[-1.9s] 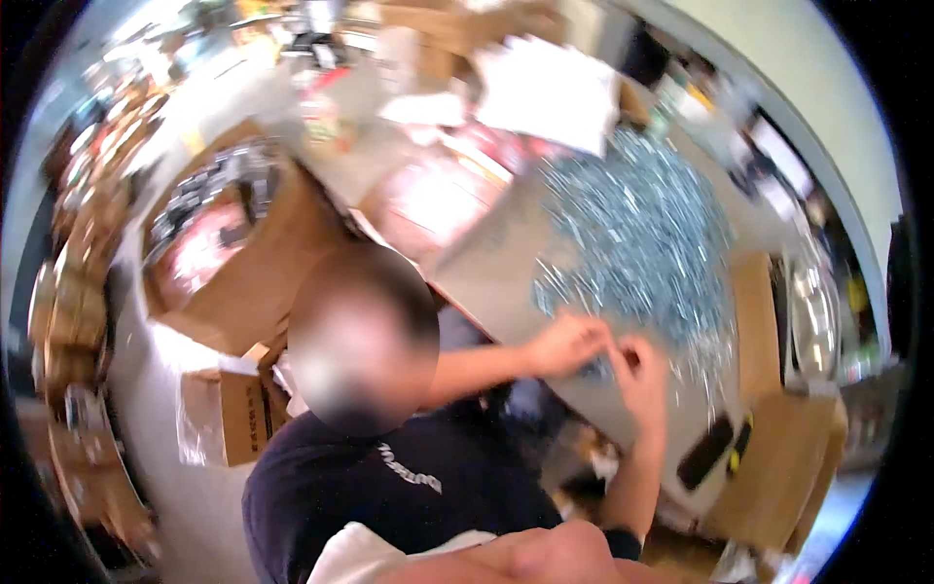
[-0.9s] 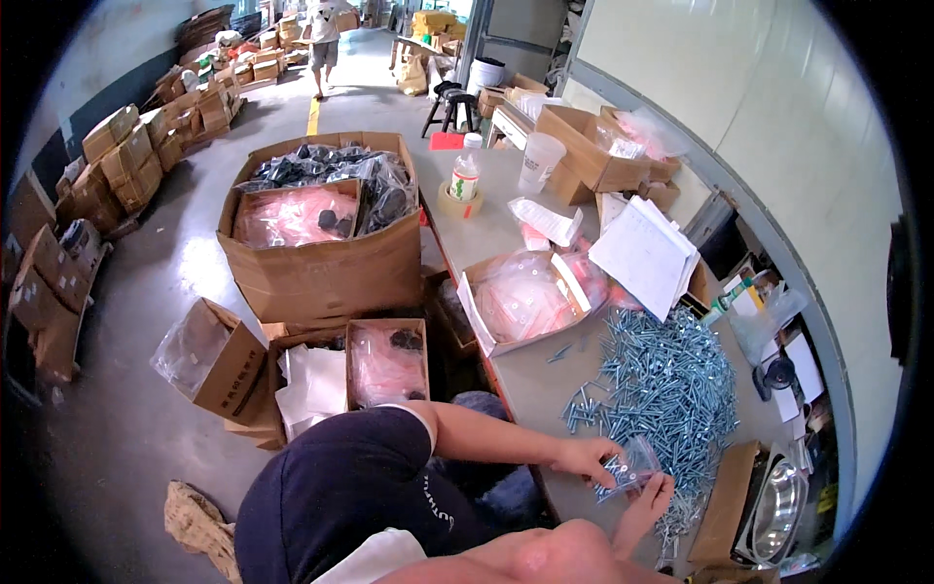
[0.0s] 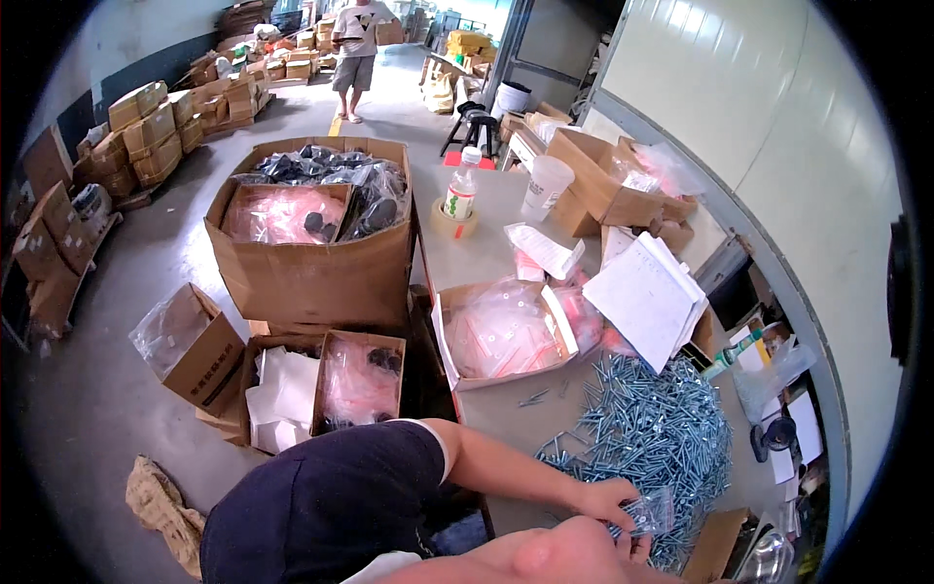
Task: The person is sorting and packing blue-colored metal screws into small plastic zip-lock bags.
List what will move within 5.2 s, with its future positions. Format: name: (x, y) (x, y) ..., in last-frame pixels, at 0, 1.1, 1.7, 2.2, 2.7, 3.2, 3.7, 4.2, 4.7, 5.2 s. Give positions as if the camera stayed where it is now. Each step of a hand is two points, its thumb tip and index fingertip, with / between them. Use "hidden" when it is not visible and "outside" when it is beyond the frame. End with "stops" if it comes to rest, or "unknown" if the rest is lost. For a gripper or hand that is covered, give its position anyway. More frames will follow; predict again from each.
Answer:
small clear zip-lock bag: (647, 514) (640, 507) (637, 515) (635, 522) (638, 548) hidden hidden hidden hidden hidden
left hand: (627, 528)/(634, 518) (617, 517)/(634, 514) (619, 521)/(633, 516) (611, 529)/(630, 520) (611, 537)/(627, 530) (621, 530)/(631, 528) (588, 449)/(598, 443) (491, 359)/(505, 341) (516, 333)/(516, 334) (518, 456)/(531, 438)
right hand: (639, 526)/(648, 516) (628, 530)/(635, 522) (623, 539)/(636, 529) (642, 538)/(639, 525) (662, 561)/(652, 550) unknown

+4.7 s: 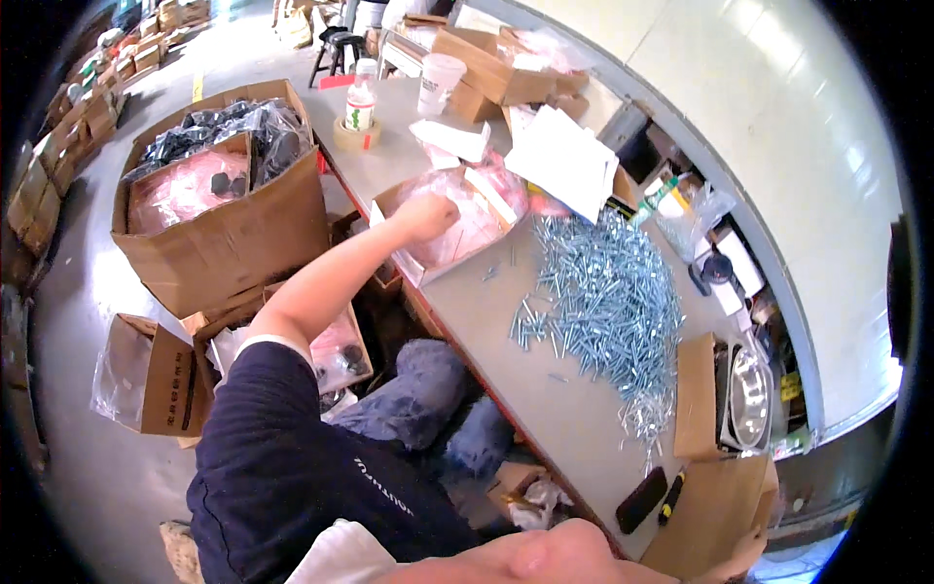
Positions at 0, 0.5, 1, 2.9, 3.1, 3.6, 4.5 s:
small clear zip-lock bag: hidden (515, 304) (501, 449) (436, 423) (450, 436) (466, 438) (460, 420)
small bunch of blue screws: hidden hidden hidden (522, 364) (529, 396) hidden hidden
left hand: (449, 219)/(449, 221) (503, 325)/(508, 304) (486, 430)/(487, 431) (465, 431)/(479, 406) (482, 437)/(497, 425) (479, 449)/(504, 436) (480, 415)/(494, 415)
right hand: (762, 528)/(759, 535) (548, 396)/(553, 380) (508, 437)/(509, 434) (528, 372)/(536, 372) (534, 407)/(540, 399) (557, 382)/(554, 370) (530, 380)/(538, 367)

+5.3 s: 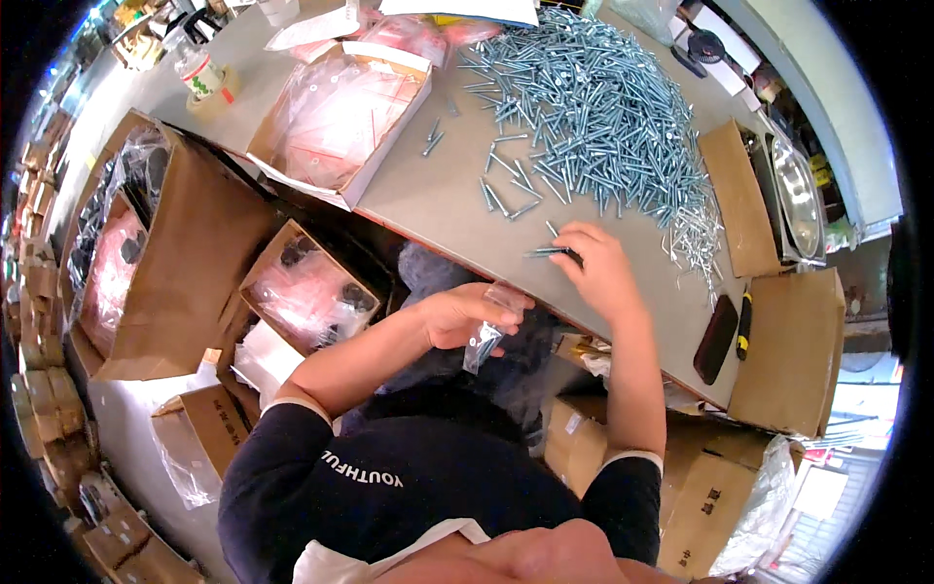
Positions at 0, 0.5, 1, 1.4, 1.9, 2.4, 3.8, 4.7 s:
small clear zip-lock bag: (487, 330) (487, 331) (470, 338) (472, 330) (481, 342) (484, 350) (476, 385) (487, 335)
small bunch of blue screws: (550, 250) (507, 299) hidden hidden hidden hidden hidden hidden
small bunch of blue screws: hidden hidden (509, 199) (518, 218) hidden hidden hidden hidden
left hand: (515, 316)/(529, 305) (516, 318)/(531, 309) (497, 331)/(519, 315) (499, 321)/(520, 301) (510, 343)/(534, 318) (511, 351)/(536, 319) (479, 411)/(497, 386) (513, 336)/(532, 310)
right hand: (557, 263)/(557, 243) (533, 292)/(521, 278) (541, 215)/(545, 207) (522, 225)/(521, 208) (547, 234)/(543, 222) (557, 216)/(550, 200) (559, 226)/(567, 210) (544, 246)/(544, 236)

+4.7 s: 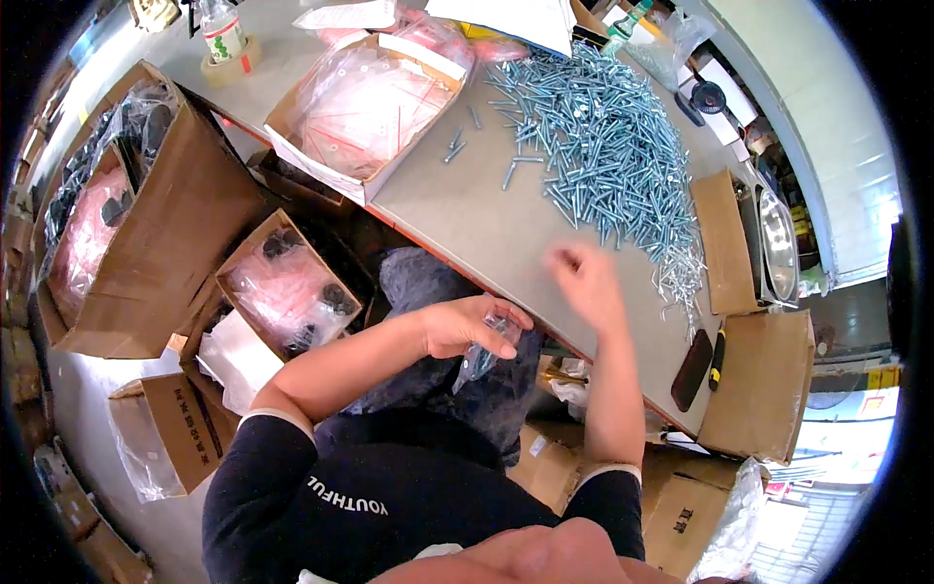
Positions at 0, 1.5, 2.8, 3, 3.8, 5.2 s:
small clear zip-lock bag: (485, 350) (477, 343) (468, 340) (457, 337) (442, 329) (567, 254)
small bunch of blue screws: hidden hidden (521, 186) (534, 171) (459, 289) hidden
left hand: (513, 353)/(529, 330) (498, 370)/(522, 332) (491, 362)/(509, 329) (479, 357)/(496, 324) (469, 332)/(486, 292) (570, 278)/(597, 215)
right hand: (548, 269)/(548, 260) (568, 232)/(573, 227) (526, 195)/(522, 184) (535, 180)/(535, 171) (479, 284)/(470, 271) (607, 273)/(609, 259)

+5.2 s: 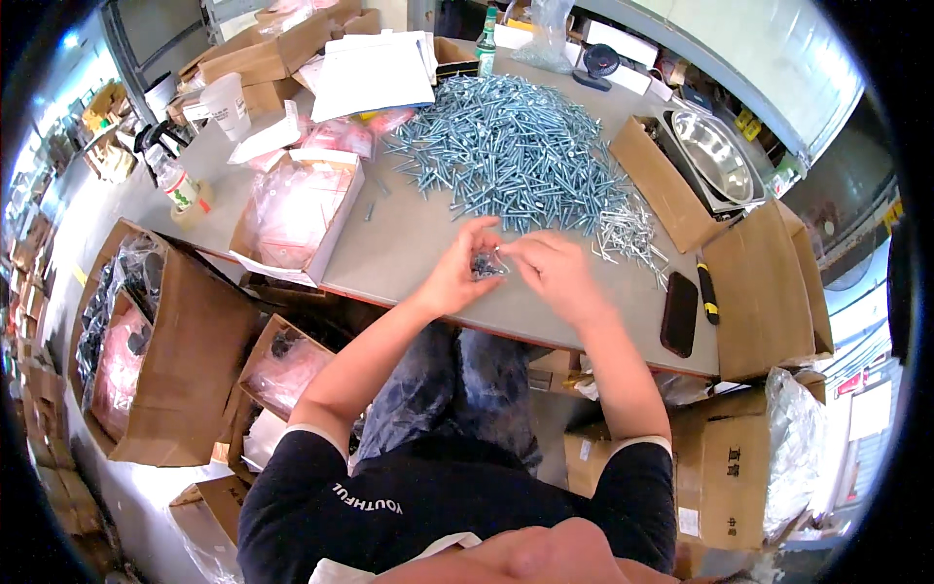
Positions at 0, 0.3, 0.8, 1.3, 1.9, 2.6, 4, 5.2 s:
small clear zip-lock bag: (486, 263) (483, 261) (482, 258) (502, 254) (511, 262) (509, 270) hidden hidden
left hand: (500, 281)/(495, 219) (497, 278)/(493, 216) (497, 277)/(493, 211) (504, 277)/(514, 232) (496, 240)/(498, 238) (511, 243)/(508, 241) (290, 238)/(283, 219) (315, 206)/(322, 214)
right hand: (516, 262)/(509, 250) (514, 266)/(504, 253) (507, 260)/(506, 251) (527, 255)/(527, 255) (521, 251)/(526, 242) (524, 256)/(533, 246) (798, 277)/(805, 273) (471, 290)/(476, 278)

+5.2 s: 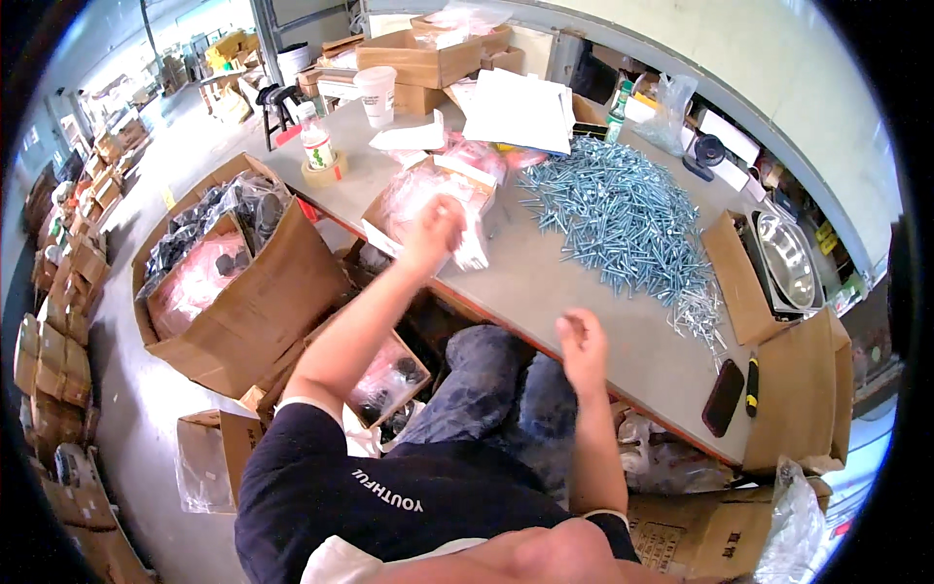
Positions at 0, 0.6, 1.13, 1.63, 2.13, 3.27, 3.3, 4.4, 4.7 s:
small clear zip-lock bag: (468, 241) (570, 327) (585, 348) (572, 316) (537, 303) (560, 309) (560, 311) (572, 409) (571, 410)
small bunch of blue screws: hidden hidden hidden hidden hidden (598, 331) (596, 334) (598, 371) (577, 400)
left hand: (457, 209)/(460, 218) (562, 329)/(565, 342) (586, 353)/(574, 350) (585, 348)/(583, 338) (569, 343)/(589, 312) (571, 302)/(574, 289) (572, 301)/(575, 287) (584, 408)/(595, 410) (580, 422)/(593, 412)
right hand: (564, 323)/(570, 314) (585, 333)/(591, 329) (598, 354)/(599, 351) (585, 353)/(590, 337) (564, 339)/(567, 321) (582, 337)/(606, 305) (583, 338)/(609, 307) (608, 380)/(607, 365) (641, 335)/(652, 321)

